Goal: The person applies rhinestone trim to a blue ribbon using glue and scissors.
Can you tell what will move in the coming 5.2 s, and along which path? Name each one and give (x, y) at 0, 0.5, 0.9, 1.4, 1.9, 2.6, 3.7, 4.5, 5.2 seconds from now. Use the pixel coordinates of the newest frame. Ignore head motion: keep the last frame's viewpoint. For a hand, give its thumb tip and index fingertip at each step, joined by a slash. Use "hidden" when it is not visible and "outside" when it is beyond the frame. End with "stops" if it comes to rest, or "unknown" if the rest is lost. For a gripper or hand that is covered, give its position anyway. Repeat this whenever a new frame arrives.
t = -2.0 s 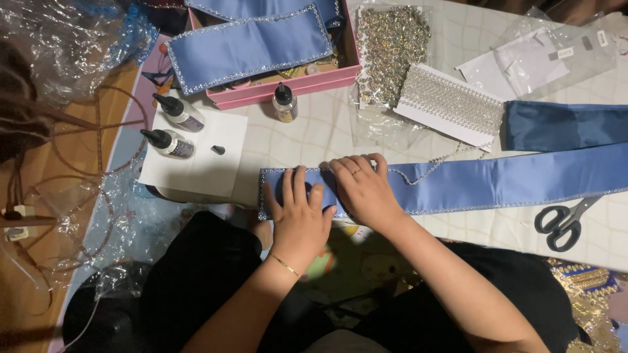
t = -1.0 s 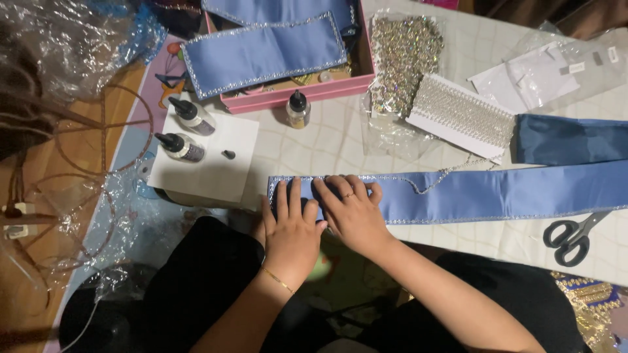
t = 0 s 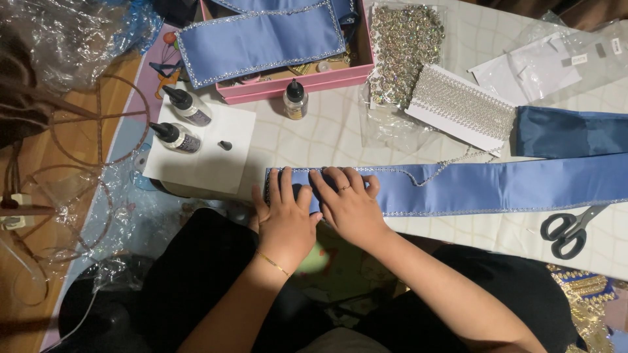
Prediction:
left hand: (319, 215)/(305, 191) (319, 215)/(303, 193) (319, 215)/(304, 195) (319, 216)/(303, 195) (319, 214)/(307, 190) (332, 206)/(336, 189) (332, 207)/(335, 191) (330, 211)/(337, 187) (332, 211)/(339, 185)
right hand: (324, 199)/(312, 171) (324, 198)/(312, 170) (326, 195)/(313, 171) (326, 195)/(314, 168) (349, 182)/(356, 176) (361, 176)/(352, 165) (365, 170)/(361, 168) (365, 170)/(364, 164) (344, 183)/(333, 167)

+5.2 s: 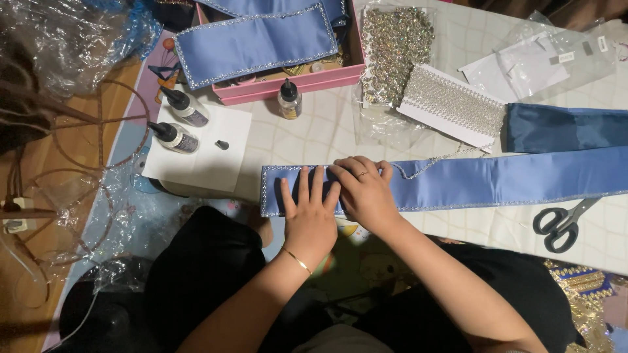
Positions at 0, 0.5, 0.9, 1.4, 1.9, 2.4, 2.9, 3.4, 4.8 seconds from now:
silver rhinestone trim strand: (406, 176) (407, 177) (407, 176) (408, 175) (409, 174) (411, 173) (411, 173) (411, 162) (412, 162)
right hand: (340, 182)/(329, 166) (340, 181)/(330, 165) (340, 181)/(334, 162) (345, 174)/(339, 164) (348, 168)/(350, 165) (346, 168)/(353, 166) (341, 165)/(354, 164) stops

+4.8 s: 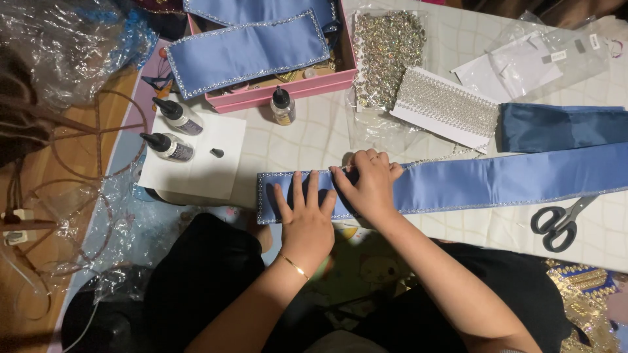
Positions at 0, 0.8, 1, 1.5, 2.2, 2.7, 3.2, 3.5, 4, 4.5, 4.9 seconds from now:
silver rhinestone trim strand: (406, 165) (405, 164) (405, 165) (404, 164) (405, 164) (404, 164) (405, 165) (410, 166) (375, 162) stops
left hand: (325, 218)/(332, 194) (324, 218)/(331, 194) (324, 218)/(332, 194) (322, 216)/(332, 194) (323, 217)/(332, 194) (322, 217)/(334, 193) (326, 213)/(334, 193) (280, 198)/(284, 177) (287, 216)/(286, 192) (290, 221)/(295, 192) (292, 220)/(295, 192)
right hand: (334, 170)/(351, 171) (334, 172)/(352, 174) (334, 172)/(351, 173) (333, 171)/(350, 172) (333, 172)/(350, 171) (333, 170)/(350, 171) (333, 171)/(350, 171) (337, 172)/(345, 157) (311, 197)/(298, 176) stops

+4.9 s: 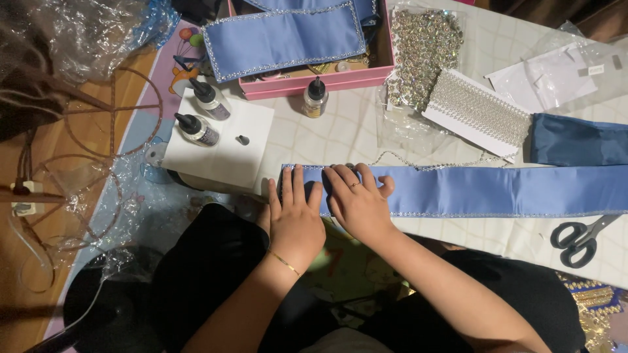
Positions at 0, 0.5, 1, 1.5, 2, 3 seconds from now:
silver rhinestone trim strand: (403, 160) (403, 160) (402, 160) (401, 160) (402, 160) (444, 167)
left hand: (311, 213)/(315, 185) (313, 212)/(321, 184) (313, 210)/(322, 184) (312, 209)/(323, 183) (311, 210)/(323, 184) (352, 216)/(368, 196)
right hand: (335, 190)/(325, 167) (336, 189)/(327, 167) (337, 189)/(328, 166) (343, 186)/(337, 168) (345, 186)/(336, 169) (397, 168)/(389, 164)

